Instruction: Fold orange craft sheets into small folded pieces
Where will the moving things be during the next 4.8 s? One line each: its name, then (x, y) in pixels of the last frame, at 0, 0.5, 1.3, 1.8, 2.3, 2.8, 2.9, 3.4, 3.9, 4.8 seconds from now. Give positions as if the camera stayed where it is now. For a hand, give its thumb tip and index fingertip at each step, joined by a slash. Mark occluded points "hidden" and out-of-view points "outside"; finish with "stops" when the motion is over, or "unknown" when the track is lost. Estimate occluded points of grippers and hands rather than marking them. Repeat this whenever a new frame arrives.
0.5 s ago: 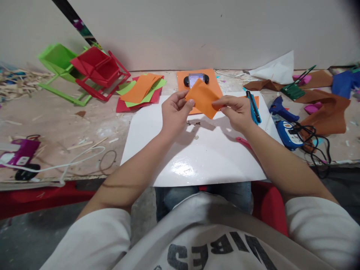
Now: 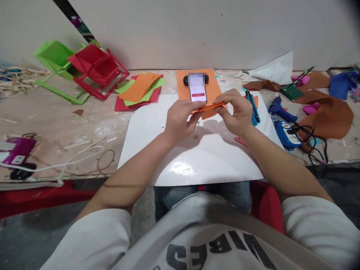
folded orange paper: (209, 110) (207, 111) (204, 115) (206, 116) (202, 120) (204, 122) (203, 122) (202, 124) (202, 125) (206, 127)
left hand: (200, 111)/(203, 105) (203, 113)/(205, 109) (197, 111)/(196, 110) (198, 106)/(200, 108) (203, 111)/(195, 115) (201, 111)/(196, 114) (203, 112)/(197, 114) (206, 111)/(203, 116) (207, 113)/(201, 118) (202, 119)/(206, 114)
right hand: (214, 107)/(212, 103) (213, 108)/(212, 107) (212, 111)/(211, 110) (218, 106)/(213, 106) (210, 116)/(207, 115) (212, 110)/(207, 109) (212, 111)/(208, 111) (209, 114)/(206, 114) (210, 117)/(206, 115) (214, 112)/(214, 114)

